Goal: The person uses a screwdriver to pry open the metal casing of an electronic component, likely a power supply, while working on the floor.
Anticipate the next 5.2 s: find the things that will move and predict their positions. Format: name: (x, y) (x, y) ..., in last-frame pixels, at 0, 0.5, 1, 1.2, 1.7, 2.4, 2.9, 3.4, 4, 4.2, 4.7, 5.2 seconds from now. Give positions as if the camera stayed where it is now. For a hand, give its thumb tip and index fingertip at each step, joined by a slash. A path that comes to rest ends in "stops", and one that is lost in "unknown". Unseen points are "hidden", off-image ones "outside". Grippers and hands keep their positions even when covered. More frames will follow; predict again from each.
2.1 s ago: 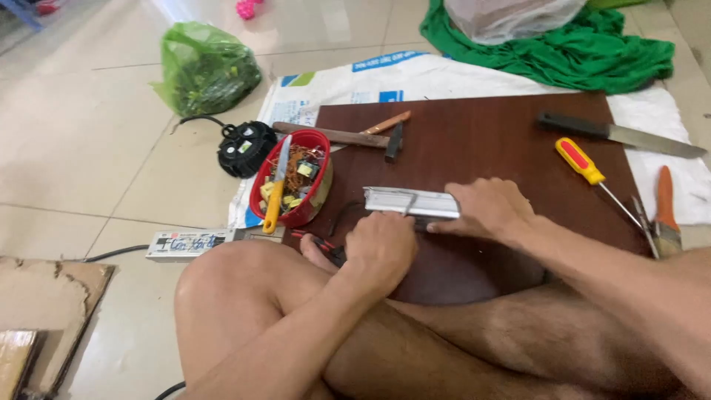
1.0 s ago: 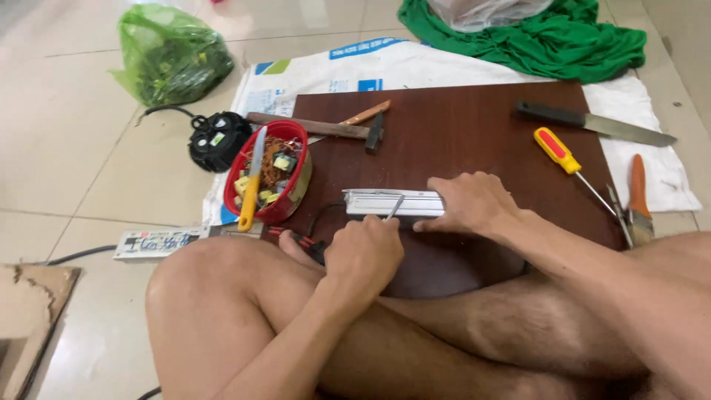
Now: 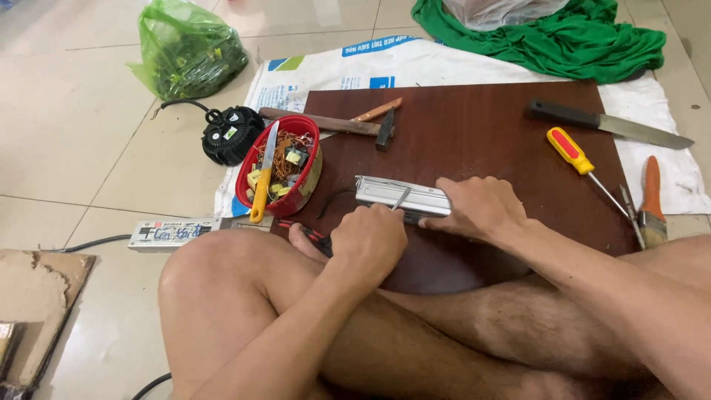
pale-handled flathead screwdriver: (396, 207) (402, 206) (401, 209) (403, 207) (409, 205) (403, 208) (410, 200) (415, 198) (403, 209) (397, 215) (401, 220) (410, 216)
left hand: (398, 212)/(379, 228) (404, 208)/(401, 235) (401, 224)/(384, 234) (416, 210)/(398, 230) (426, 222)/(408, 239) (404, 220)/(390, 234) (414, 207)/(413, 234) (422, 199)/(427, 224) (404, 219)/(385, 228) (400, 232)/(382, 228) (397, 236)/(386, 240) (410, 221)/(401, 243)
right hand: (432, 221)/(449, 202) (434, 218)/(449, 203) (431, 221)/(451, 205) (431, 217)/(450, 204) (429, 220)/(448, 199) (432, 220)/(449, 202) (434, 216)/(451, 198) (431, 220)/(453, 198) (434, 221)/(451, 202) (434, 224)/(448, 205) (432, 238)/(449, 217) (429, 233)/(450, 216)

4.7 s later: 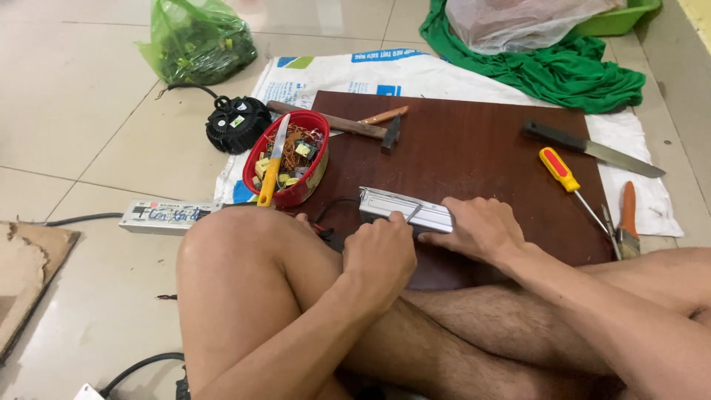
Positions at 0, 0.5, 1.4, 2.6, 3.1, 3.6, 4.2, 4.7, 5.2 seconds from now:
pale-handled flathead screwdriver: (407, 220) (414, 217) (410, 223) (427, 205) (418, 216) (411, 224) (413, 222) (419, 215) (420, 212)
left hand: (402, 234)/(390, 238) (414, 222)/(402, 243) (399, 242)/(390, 250) (433, 206)/(438, 236) (419, 216)/(422, 241) (415, 237)/(400, 243) (410, 234)/(393, 240) (422, 224)/(404, 242) (413, 228)/(398, 234)
right hand: (433, 240)/(450, 222) (431, 234)/(451, 220) (430, 232)/(449, 222) (433, 228)/(454, 211) (428, 216)/(445, 209) (436, 201)/(440, 209) (438, 242)/(454, 218) (445, 235)/(457, 216) (443, 234)/(456, 215)

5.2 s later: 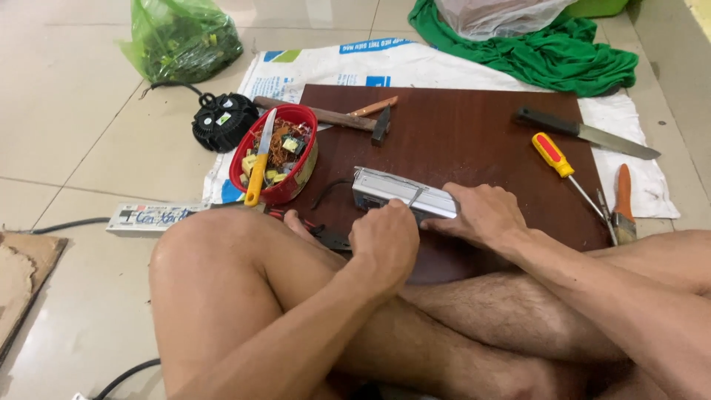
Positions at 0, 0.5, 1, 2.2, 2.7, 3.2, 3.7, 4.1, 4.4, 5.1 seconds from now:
pale-handled flathead screwdriver: (410, 204) (411, 210) (421, 208) (421, 211) (410, 213) (407, 223) (409, 218) stops
left hand: (403, 221)/(389, 227) (407, 228)/(395, 233) (431, 219)/(422, 245) (423, 235)/(419, 248) (413, 226)/(393, 237) (404, 232)/(391, 238) (412, 227)/(391, 240) (412, 227)/(392, 241) (412, 232)/(393, 238) (413, 233)/(396, 241)

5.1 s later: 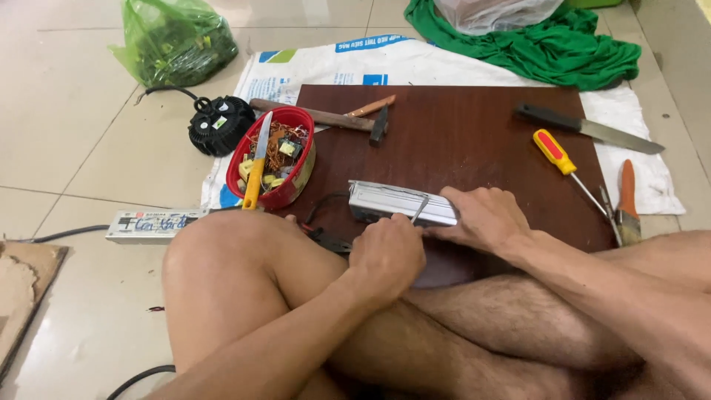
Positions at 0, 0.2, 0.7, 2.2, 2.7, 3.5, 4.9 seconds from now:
pale-handled flathead screwdriver: (414, 219) (418, 214) (419, 215) (416, 232) (416, 233) (413, 212) (409, 210)
left hand: (416, 233)/(398, 241) (426, 220)/(419, 245) (422, 230)/(404, 241) (425, 247)/(404, 253) (416, 247)/(406, 244) (411, 230)/(397, 239) (413, 217)/(406, 236)
right hand: (439, 233)/(452, 213) (440, 227)/(453, 209) (441, 226)/(452, 208) (435, 200)/(446, 220) (452, 241)/(469, 216) (457, 230)/(462, 209) (451, 233)/(462, 205)

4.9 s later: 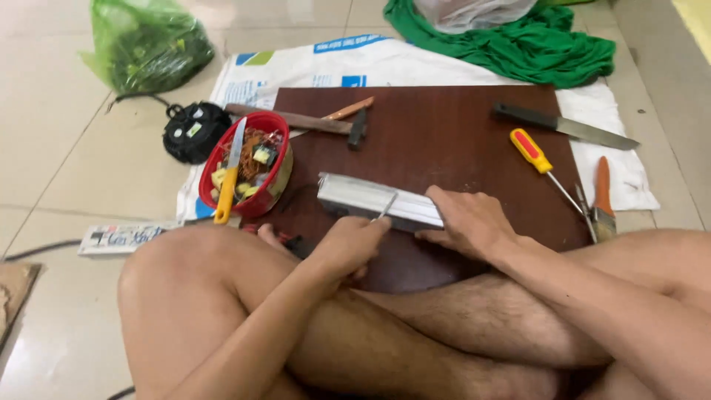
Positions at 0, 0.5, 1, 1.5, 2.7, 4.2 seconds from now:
silver metal power supply: (380, 203) (384, 202) (385, 205) (381, 204) (397, 210) (399, 203)
pale-handled flathead screwdriver: (382, 216) (379, 219) (378, 217) (370, 209) (396, 226) (411, 216)
left hand: (385, 222)/(381, 242) (383, 228)/(370, 229) (380, 226)/(368, 232) (374, 219)/(364, 222) (397, 235)/(379, 243) (415, 230)/(403, 242)
right hand: (425, 236)/(435, 208) (422, 232)/(444, 203) (421, 232)/(439, 205) (387, 198)/(405, 202) (438, 235)/(450, 211) (433, 229)/(445, 208)

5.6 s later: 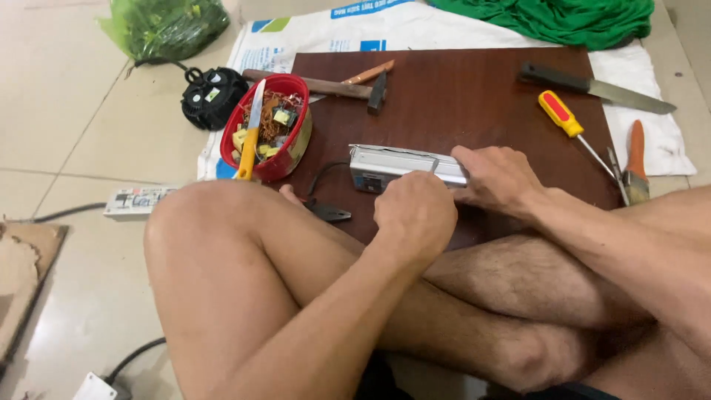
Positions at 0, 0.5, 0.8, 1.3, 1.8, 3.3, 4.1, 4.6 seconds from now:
pale-handled flathead screwdriver: (432, 171) (412, 181) (416, 181) (427, 169) (419, 175) (429, 173) (435, 171) (434, 175)
left hand: (443, 196)/(421, 206) (414, 190)/(397, 206) (420, 192)/(402, 206) (428, 171)/(434, 201) (408, 194)/(395, 198) (427, 191)/(410, 207) (445, 195)/(441, 202) (430, 204)/(418, 212)
right hand: (448, 197)/(466, 171) (435, 190)/(462, 171) (433, 194)/(458, 175) (443, 192)/(463, 169) (441, 192)/(458, 173) (450, 193)/(465, 171) (453, 188)/(464, 165) (448, 194)/(465, 172)

